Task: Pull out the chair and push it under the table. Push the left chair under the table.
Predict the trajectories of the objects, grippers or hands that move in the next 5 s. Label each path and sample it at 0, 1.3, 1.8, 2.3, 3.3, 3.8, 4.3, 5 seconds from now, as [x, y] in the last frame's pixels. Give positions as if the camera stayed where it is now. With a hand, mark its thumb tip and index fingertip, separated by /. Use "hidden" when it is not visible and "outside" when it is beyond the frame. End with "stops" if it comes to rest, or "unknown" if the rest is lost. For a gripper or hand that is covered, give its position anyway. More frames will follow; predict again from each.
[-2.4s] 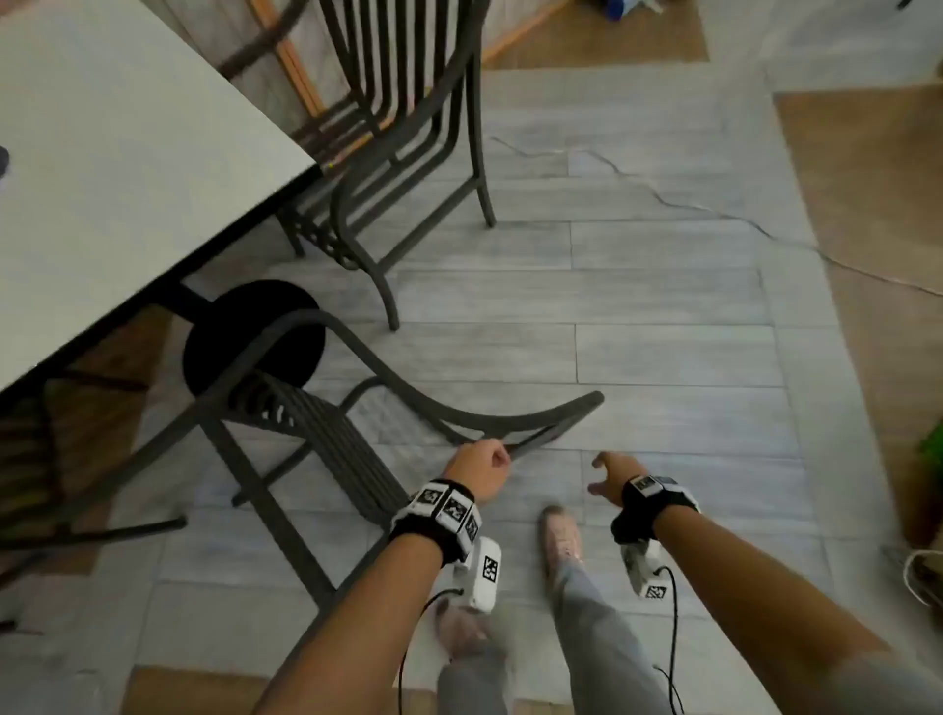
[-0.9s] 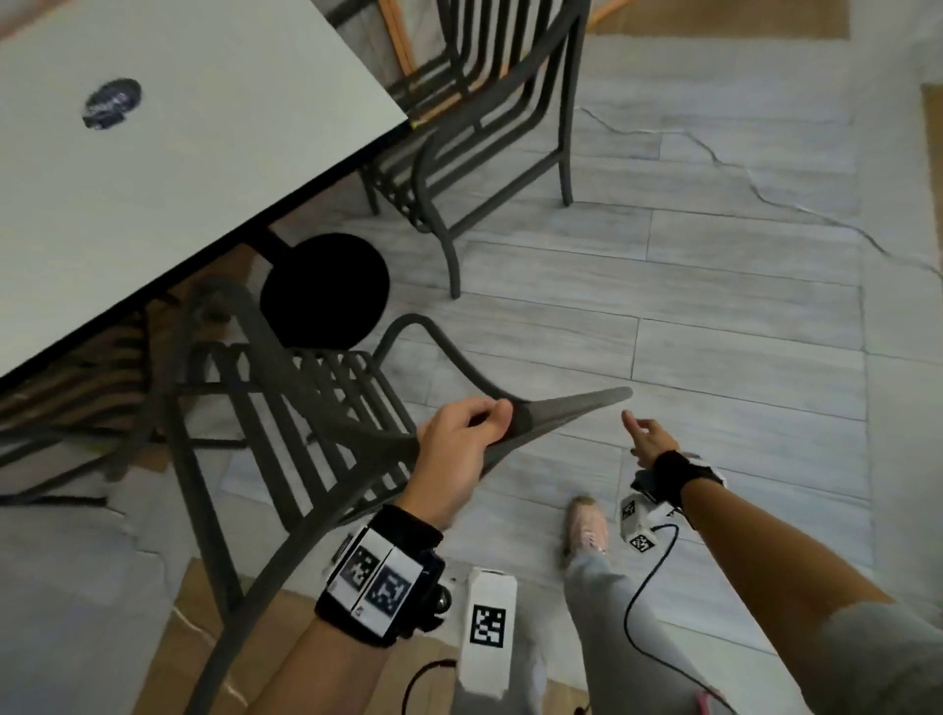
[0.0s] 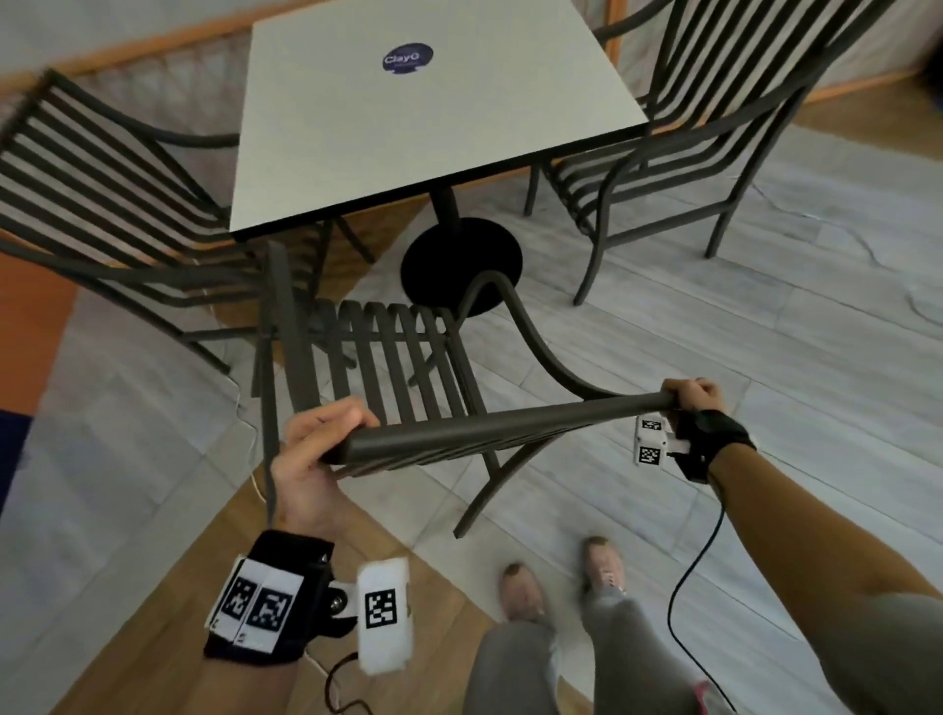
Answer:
dark metal slatted armchair: [413, 391] [458, 396] [464, 374] [454, 314] [484, 325] stops
dark metal slatted armchair: [162, 236] [162, 236] [162, 236] [162, 236] [162, 236] [128, 214] [160, 221] [168, 221]
left hand: [358, 418]/[379, 435] [282, 473]/[278, 486] [296, 432]/[291, 442] [294, 357]/[291, 356] [143, 339]/[136, 331] [96, 263]/[105, 243] [153, 283]/[170, 270] [199, 267]/[214, 252]
right hand: [664, 384]/[687, 380] [624, 387]/[656, 384] [617, 355]/[642, 345] [588, 272]/[615, 262] [97, 215]/[71, 194] [125, 253]/[129, 243] [194, 279]/[204, 273] [256, 256]/[259, 244]

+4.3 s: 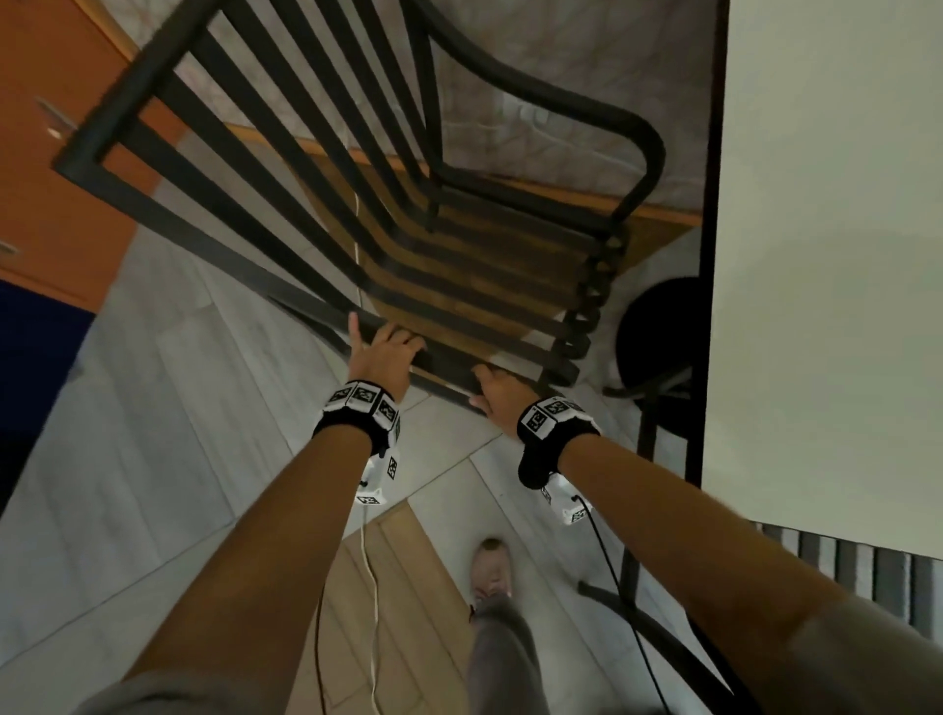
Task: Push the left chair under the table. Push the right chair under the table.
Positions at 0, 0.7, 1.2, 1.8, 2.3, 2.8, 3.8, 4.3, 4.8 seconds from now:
dark metal slatted armchair: [413, 221] [440, 245] [440, 244] [463, 251] [699, 400] stops
left hand: [398, 369]/[424, 344] [487, 380]/[513, 355] [490, 394]/[514, 371] [516, 441]/[534, 396] outside unknown
right hand: [471, 397]/[476, 373] [580, 395]/[581, 361] [584, 405]/[584, 373] [557, 474]/[555, 425] outside outside outside outside outside

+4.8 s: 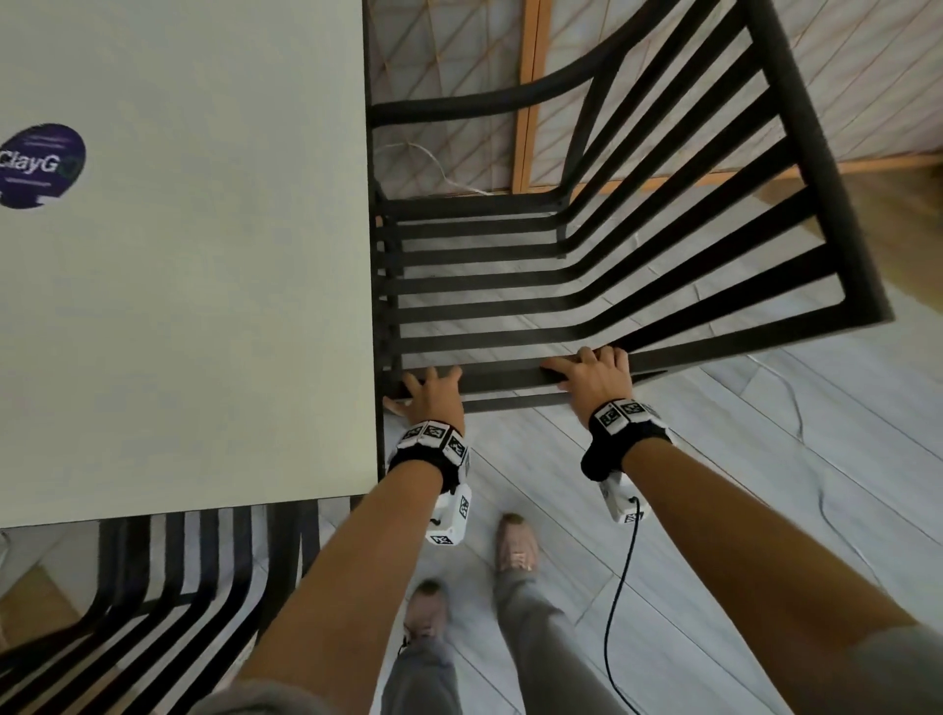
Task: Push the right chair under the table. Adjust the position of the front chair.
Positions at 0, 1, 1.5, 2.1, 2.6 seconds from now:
dark metal slatted armchair: [169, 597] [169, 597] [185, 560] [194, 566] [181, 560]
dark metal slatted armchair: [575, 258] [552, 280] stops
left hand: [439, 398]/[458, 372] [226, 672]/[239, 646] outside outside outside
right hand: [560, 376]/[545, 351] [425, 598]/[423, 565] outside outside outside

